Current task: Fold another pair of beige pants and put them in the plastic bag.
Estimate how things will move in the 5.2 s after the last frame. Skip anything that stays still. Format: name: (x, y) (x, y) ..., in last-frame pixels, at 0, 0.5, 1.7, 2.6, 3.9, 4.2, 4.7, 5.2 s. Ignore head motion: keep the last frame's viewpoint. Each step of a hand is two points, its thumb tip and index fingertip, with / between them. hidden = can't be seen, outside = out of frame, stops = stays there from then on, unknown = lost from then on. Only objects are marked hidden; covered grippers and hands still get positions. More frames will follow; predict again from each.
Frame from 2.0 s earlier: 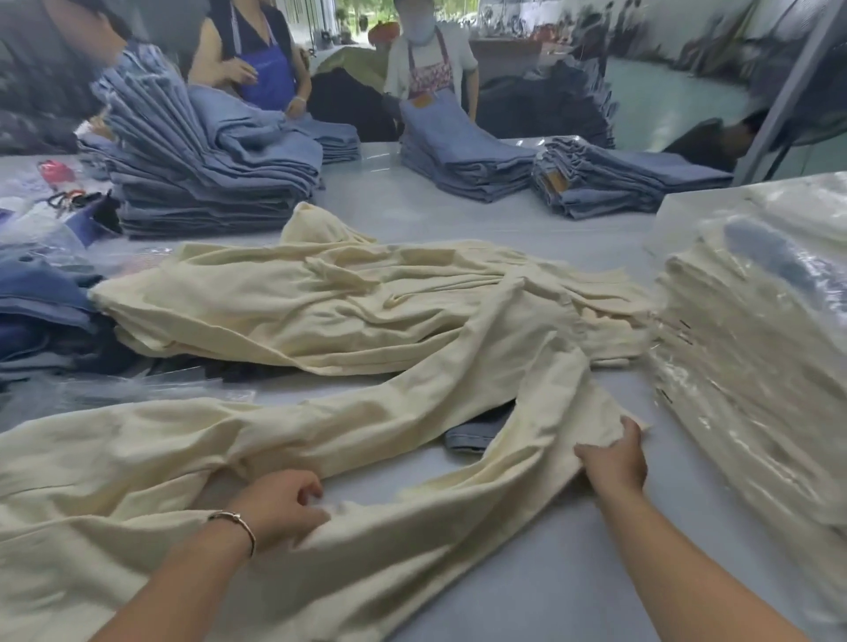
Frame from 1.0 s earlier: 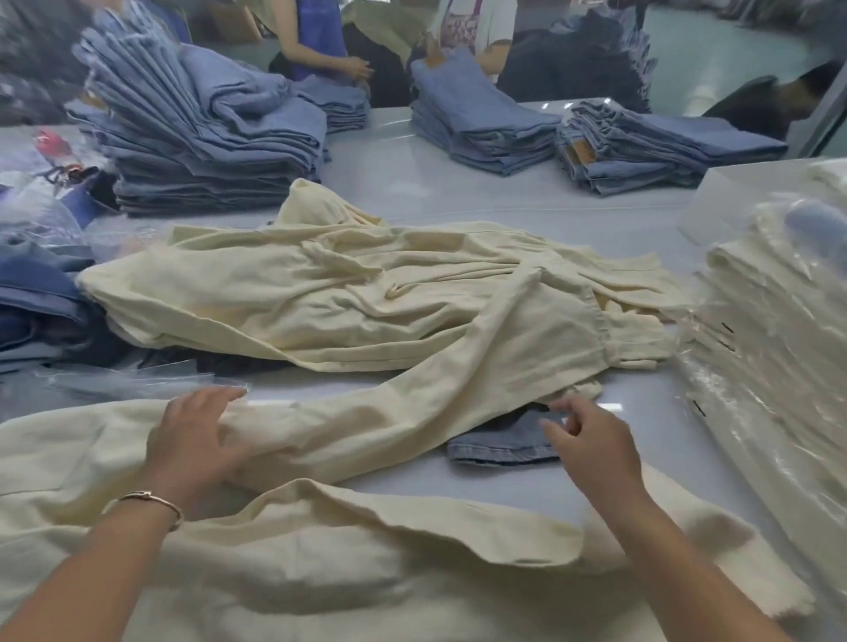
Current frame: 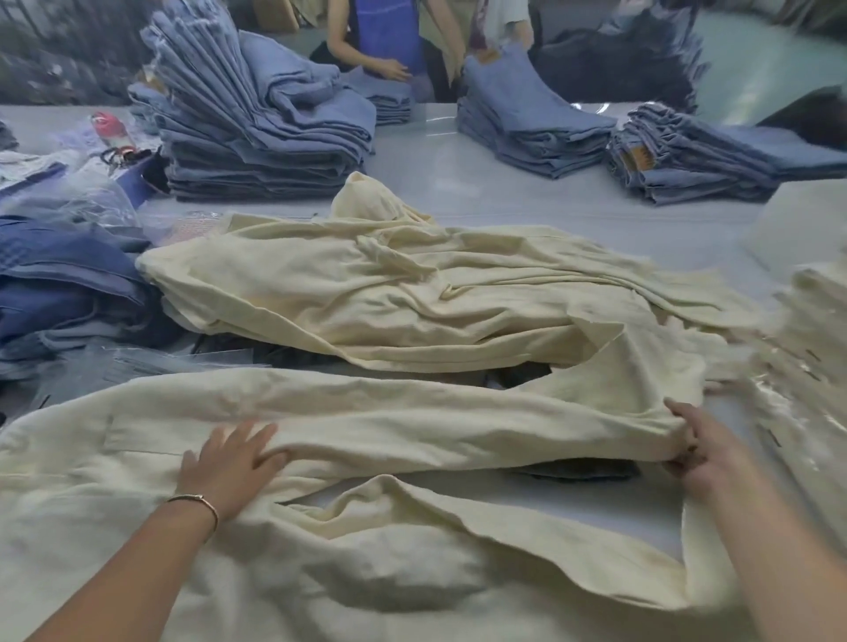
beige pants: (291, 490) (336, 462) (391, 466) (428, 517) (248, 467) (237, 469) (220, 444) (227, 437)
left hand: (288, 453)/(277, 424) (281, 435)/(275, 415) (388, 451)/(390, 412) (352, 507)/(354, 487) (63, 376)/(81, 409) (117, 381)/(107, 381) (59, 332)/(65, 318) (49, 319)/(45, 324)
right hand: (658, 400)/(657, 409) (728, 379)/(724, 381) (796, 432)/(786, 410) (600, 501)/(587, 509) (236, 398)/(238, 391) (220, 367)/(241, 395) (262, 305)/(265, 318) (297, 312)/(307, 324)

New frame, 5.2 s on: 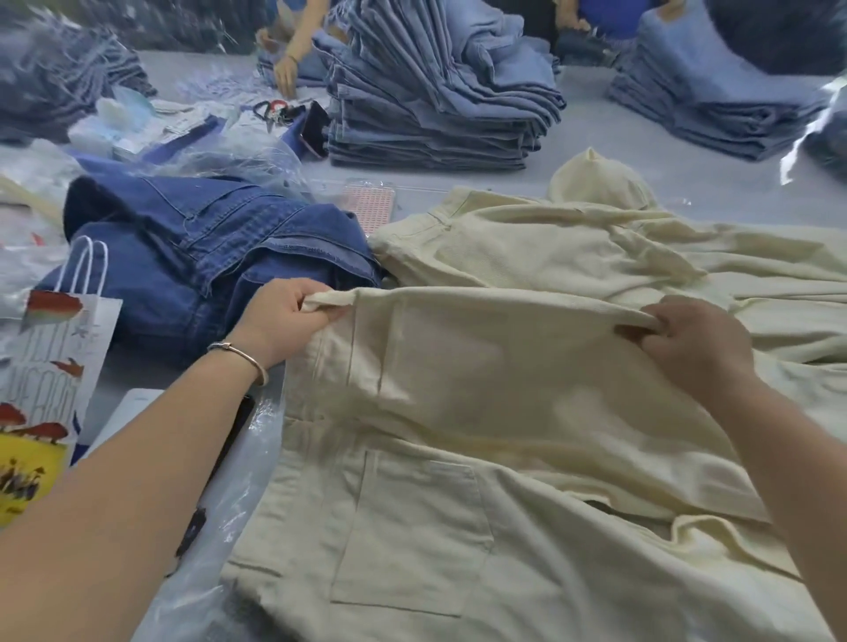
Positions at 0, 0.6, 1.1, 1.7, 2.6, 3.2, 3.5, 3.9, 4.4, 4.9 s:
beige pants: (582, 470) outside outside outside outside outside outside outside outside outside
left hand: (347, 307)/(339, 312) (226, 534)/(232, 549) (218, 594)/(239, 549) (362, 566)/(361, 575) outside outside outside outside outside outside
right hand: (622, 323)/(638, 339) outside outside outside outside outside outside outside outside outside

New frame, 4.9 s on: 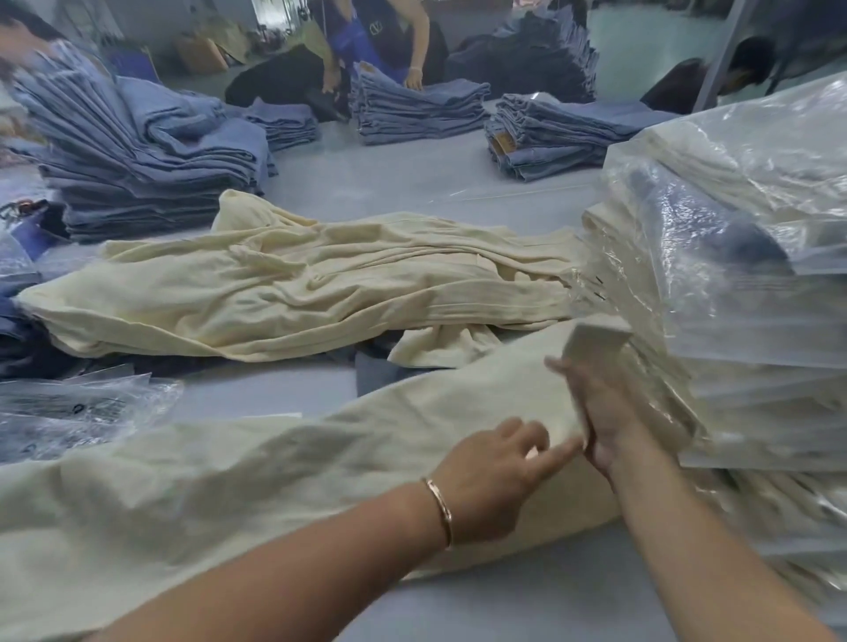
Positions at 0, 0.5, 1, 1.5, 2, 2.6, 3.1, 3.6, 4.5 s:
beige pants: (291, 490) (294, 494) (270, 512) (291, 509) (230, 502) (214, 499) (212, 496) (38, 522) outside
left hand: (513, 484)/(574, 436) (321, 581)/(340, 530) (281, 548)/(292, 535) (119, 454)/(138, 438) (86, 472)/(82, 453) (47, 486)/(45, 453) outside outside outside
right hand: (537, 357)/(525, 363) (641, 423)/(636, 434) (552, 479)/(551, 421) (394, 409)/(396, 400) (442, 395)/(443, 387) (291, 477)/(312, 429) (285, 485)/(307, 440) outside outside

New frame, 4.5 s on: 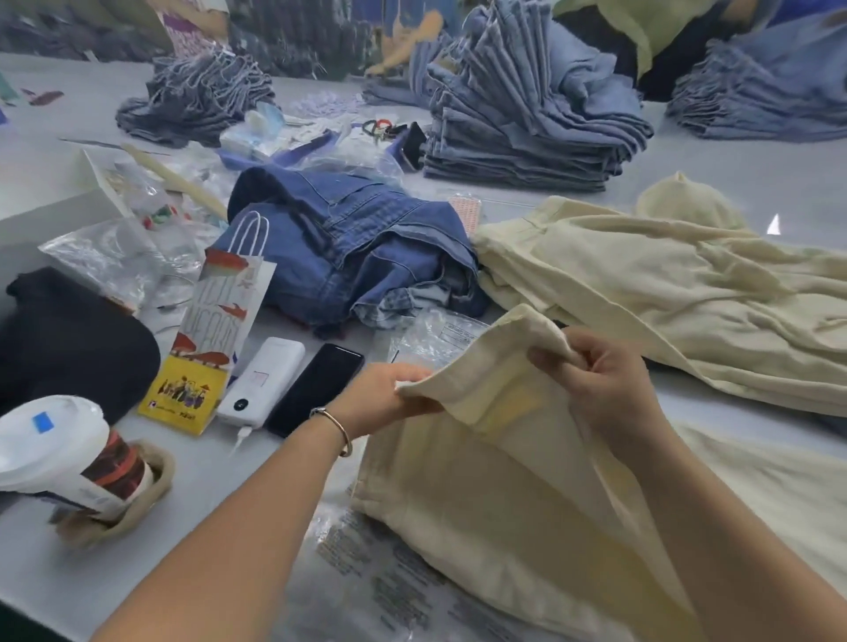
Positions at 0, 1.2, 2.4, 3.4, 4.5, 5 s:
beige pants: (635, 529) (648, 508) (677, 504) (700, 547) outside outside
left hand: (449, 408)/(446, 390) (410, 435)/(409, 408) (423, 382)/(406, 380) (389, 430)/(368, 386) (826, 562)/(784, 502) outside
right hand: (526, 352)/(532, 362) (453, 552)/(426, 492) (526, 536)/(470, 474) (553, 628)/(560, 605) outside outside

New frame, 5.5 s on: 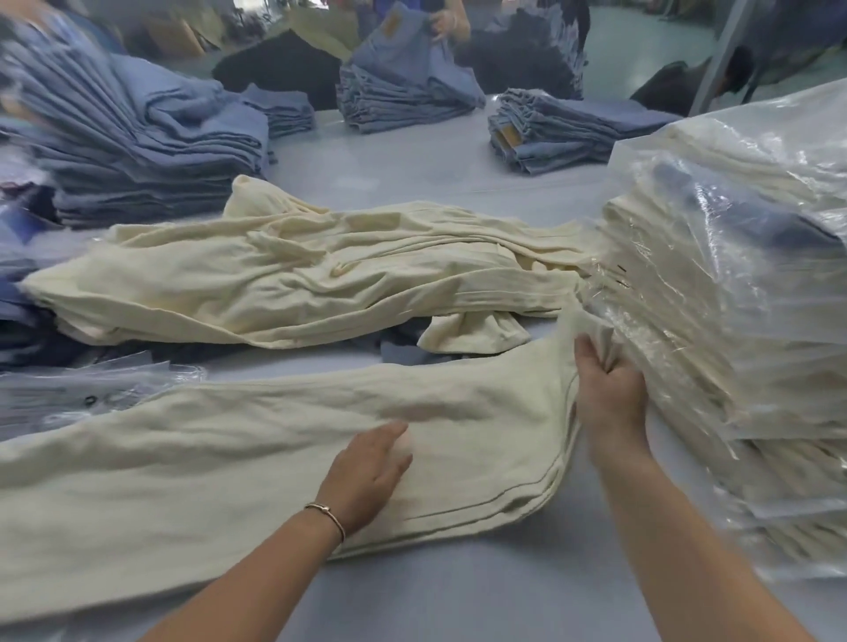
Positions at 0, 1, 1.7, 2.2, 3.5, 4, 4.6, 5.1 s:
beige pants: (278, 470) (120, 499) (203, 473) (219, 464) (233, 440) (203, 474) (176, 486) (148, 498)
left hand: (406, 449)/(405, 418) (163, 490)/(174, 464) (386, 380)/(365, 381) (347, 338)/(331, 340) (395, 354)/(403, 334) (290, 446)/(300, 411) outside outside
right hand: (580, 334)/(573, 360) (315, 449)/(337, 402) (399, 440)/(419, 428) (379, 431)/(373, 429) (411, 429)/(432, 397) (374, 451)/(394, 403) (205, 483)/(225, 431) (203, 485)/(222, 429)

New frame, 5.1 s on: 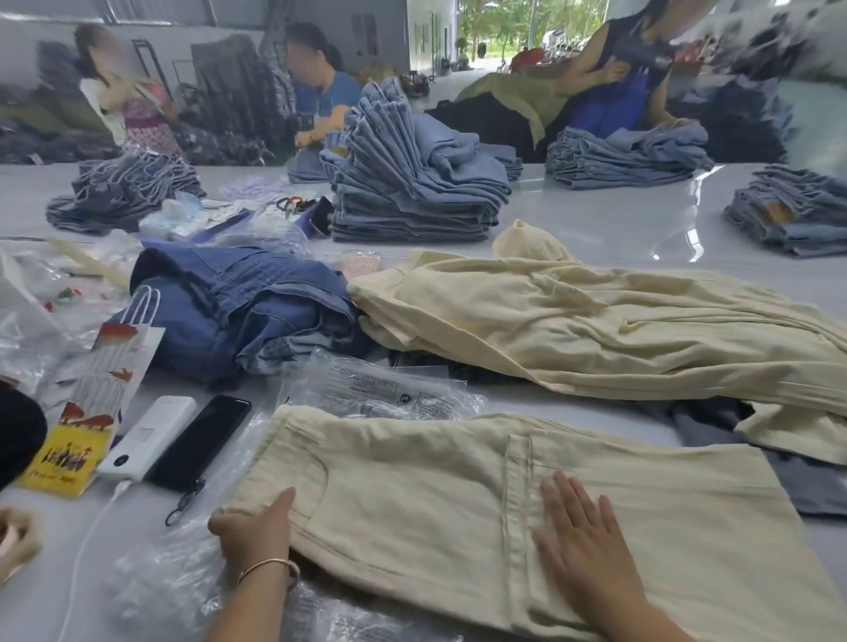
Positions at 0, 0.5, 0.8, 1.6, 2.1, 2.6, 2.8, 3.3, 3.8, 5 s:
beige pants: (529, 523) (546, 527) (641, 530) (722, 558) (688, 528) (702, 522) (708, 532) (626, 516) (525, 528) (525, 528)
clear plastic bag with printed text: (364, 397) (364, 397) (364, 397) (364, 397) (364, 397) (364, 397) (364, 397) (353, 487) (369, 476) (371, 447)
left hand: (298, 488)/(240, 513) (381, 431)/(373, 407) (659, 559)/(657, 502) (565, 462)/(552, 425) (566, 417)/(568, 422) (611, 486)/(595, 438) (597, 495)/(590, 451) outside/(384, 593) (342, 621)/(349, 610) (344, 431)/(322, 445)
right hand: (534, 519)/(549, 466) (532, 491)/(540, 468) (613, 463)/(603, 467) (827, 539)/outside (697, 435)/(706, 441) (670, 508)/(672, 476) (668, 501)/(678, 452) (528, 593)/(514, 525) outside (500, 479)/(503, 483)

